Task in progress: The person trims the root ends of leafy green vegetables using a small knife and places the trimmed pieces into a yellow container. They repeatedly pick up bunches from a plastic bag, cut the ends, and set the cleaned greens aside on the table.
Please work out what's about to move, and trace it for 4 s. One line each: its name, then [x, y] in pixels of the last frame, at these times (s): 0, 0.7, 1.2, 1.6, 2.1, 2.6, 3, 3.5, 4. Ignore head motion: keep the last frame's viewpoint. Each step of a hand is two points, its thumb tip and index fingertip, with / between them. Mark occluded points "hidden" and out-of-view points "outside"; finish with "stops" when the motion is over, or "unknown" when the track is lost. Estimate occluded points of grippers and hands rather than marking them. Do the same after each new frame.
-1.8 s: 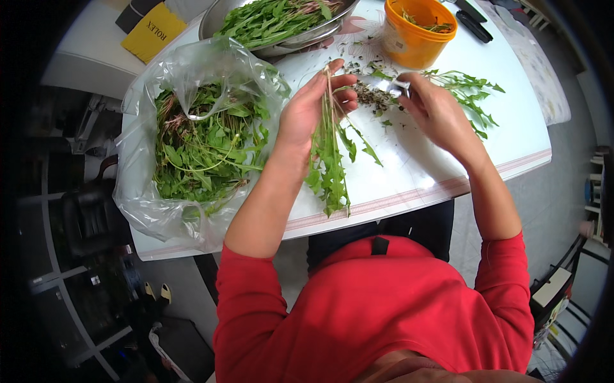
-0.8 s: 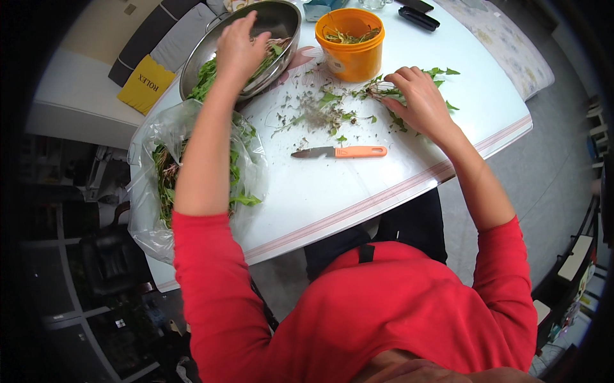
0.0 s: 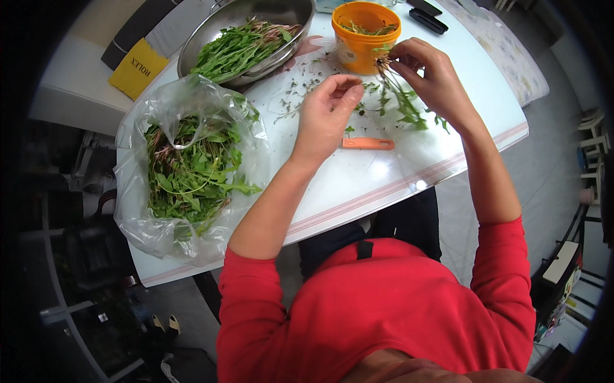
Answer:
dandelion plant with spreading leaves: [401, 94] [346, 107] [341, 125] [340, 123] [349, 120] [353, 118] [354, 119] [358, 122] [357, 123]
left hand: [360, 90]/[360, 81] [325, 76]/[342, 83] [329, 79]/[337, 94] [331, 80]/[345, 90] [334, 81]/[346, 93] [332, 84]/[344, 94] [333, 84]/[343, 95] stops
right hand: [391, 65]/[392, 58] [361, 62]/[355, 51] [347, 84]/[342, 73] [345, 85]/[345, 79] [346, 81]/[345, 77] [357, 52]/[355, 50] [342, 56]/[344, 51] [349, 85]/[347, 81] [351, 93]/[346, 85]

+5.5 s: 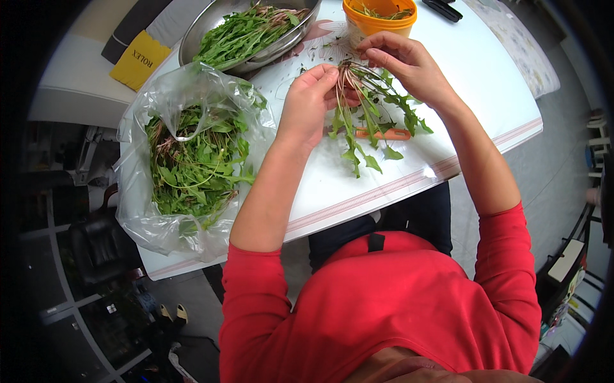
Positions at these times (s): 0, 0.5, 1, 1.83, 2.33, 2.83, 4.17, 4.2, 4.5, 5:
single dandelion leaf: hidden hidden hidden [385, 57] [386, 13] hidden hidden hidden hidden hidden
right hand: [365, 53]/[357, 51] [370, 66]/[363, 51] [360, 88]/[353, 80] [399, 28]/[394, 23] outside [363, 72]/[358, 50] [368, 57]/[360, 57] [368, 55]/[361, 57] [367, 54]/[357, 63] [379, 55]/[375, 36]

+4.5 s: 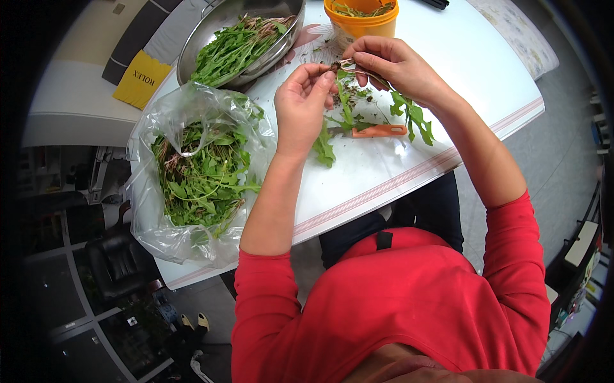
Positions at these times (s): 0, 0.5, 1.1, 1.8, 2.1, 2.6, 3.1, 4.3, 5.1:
small knife with orange handle: [359, 131] [359, 131] [359, 131] [359, 131] [359, 131] [354, 130] [360, 80] [337, 72] [329, 89]
dandelion plant with spreading leaves: [363, 101] [356, 100] [342, 105] [324, 96] [319, 101] [270, 139] [309, 162] stops
left hand: [330, 74]/[331, 71] [326, 72]/[329, 70] [319, 68]/[326, 64] [294, 60]/[313, 51] [271, 61]/[291, 59] [239, 79]/[256, 64] [322, 98]/[333, 88] [320, 99]/[324, 92] [318, 96]/[326, 106]
right hand: [352, 55]/[345, 65] [363, 55]/[357, 35] [341, 68]/[343, 83] [324, 105]/[334, 110] [331, 112]/[336, 113] [363, 130]/[371, 123] [369, 86]/[376, 88] [356, 87]/[344, 73] [347, 99]/[333, 81]

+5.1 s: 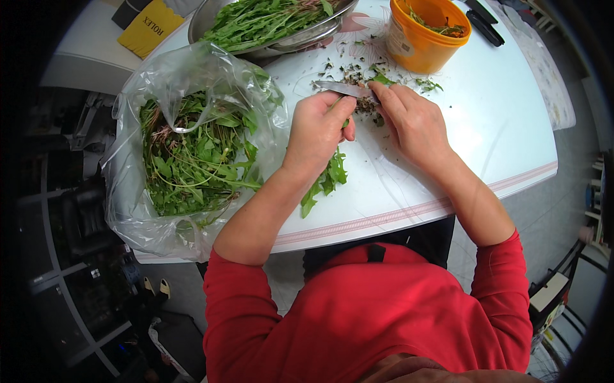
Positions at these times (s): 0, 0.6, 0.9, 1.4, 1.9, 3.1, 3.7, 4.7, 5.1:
small knife with orange handle: [370, 94] [393, 83] [391, 82] [398, 78] [389, 73] [384, 83] [375, 92] [400, 80] [382, 94]
dandelion plant with spreading leaves: [327, 168] [323, 131] [325, 132] [332, 158] [333, 154] [331, 159] [330, 166] [341, 162] [337, 160]
left hand: [354, 98]/[358, 111] [359, 103]/[357, 89] [367, 110]/[363, 89] [368, 101]/[379, 109] [355, 93]/[367, 97] [347, 93]/[355, 87] [351, 97]/[358, 87] [368, 104]/[378, 109] [352, 95]/[365, 91]
right hand: [382, 109]/[374, 85] [379, 101]/[381, 81] [372, 97]/[375, 91] [377, 97]/[375, 93] [389, 89]/[390, 69] [388, 96]/[385, 83] [380, 103]/[378, 89] [377, 95]/[376, 90] [384, 105]/[384, 91]

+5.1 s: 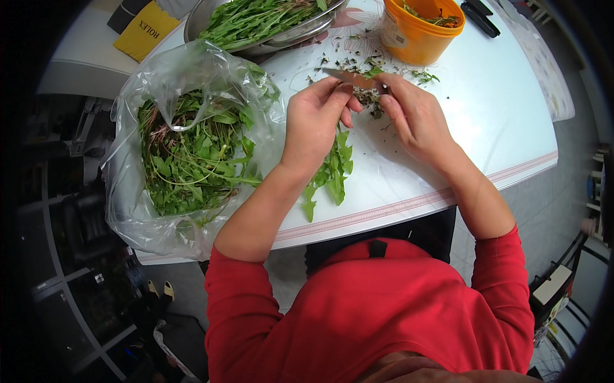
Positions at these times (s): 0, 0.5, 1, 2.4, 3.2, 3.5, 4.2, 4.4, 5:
small knife with orange handle: [377, 85] [373, 88] [389, 72] [374, 88] [387, 74] [374, 88] [381, 76] [383, 76] [376, 82]
dandelion plant with spreading leaves: [335, 153] [337, 153] [337, 153] [334, 157] [335, 148] [341, 151] [348, 153] [351, 156] [353, 156]
left hand: [348, 88]/[361, 84] [346, 90]/[361, 85] [349, 86]/[360, 83] [347, 89]/[352, 71] [346, 85]/[353, 72] [342, 87]/[357, 73] [344, 84]/[360, 84] [340, 85]/[359, 76] [343, 84]/[363, 73]
right hand: [380, 97]/[379, 83] [376, 99]/[378, 86] [392, 82]/[391, 75] [379, 98]/[378, 83] [390, 85]/[388, 73] [378, 97]/[377, 81] [383, 88]/[381, 77] [385, 88]/[383, 77] [379, 93]/[379, 82]

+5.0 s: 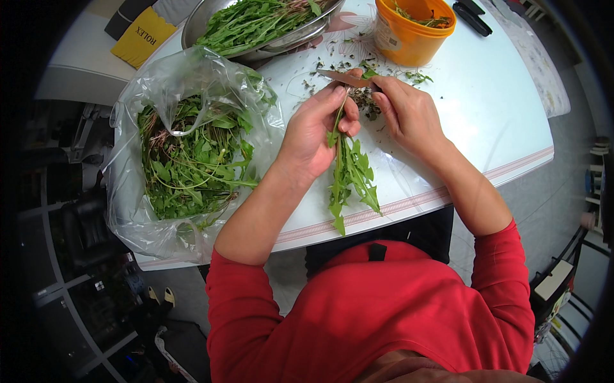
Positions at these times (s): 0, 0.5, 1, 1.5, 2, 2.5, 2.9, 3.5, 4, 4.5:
small knife with orange handle: [370, 84] [391, 67] [381, 136] [384, 137] [406, 151] stops
dandelion plant with spreading leaves: [349, 158] [347, 130] [273, 28] [248, 16] [248, 16] [248, 16] [248, 16] [248, 16] hidden hidden
clear plastic bag of greens: [195, 154] [195, 154] [195, 154] [195, 154] [195, 154] [189, 158] [204, 164] [209, 159] [206, 168] [213, 156]
large bunch of leafy greens: [196, 154] [196, 154] [196, 154] [196, 154] [196, 154] [183, 161] [201, 176] [200, 154] [171, 129] [176, 80]
left hand: [338, 87]/[358, 76] [305, 68]/[326, 58] unknown
right hand: [373, 95]/[373, 84] [391, 71]/[388, 67] [390, 141]/[392, 132] [391, 143]/[391, 133] [309, 160]/[303, 149] [233, 131]/[217, 118] [179, 142]/[173, 108] [175, 94]/[174, 78] [151, 52]/[162, 38] outside

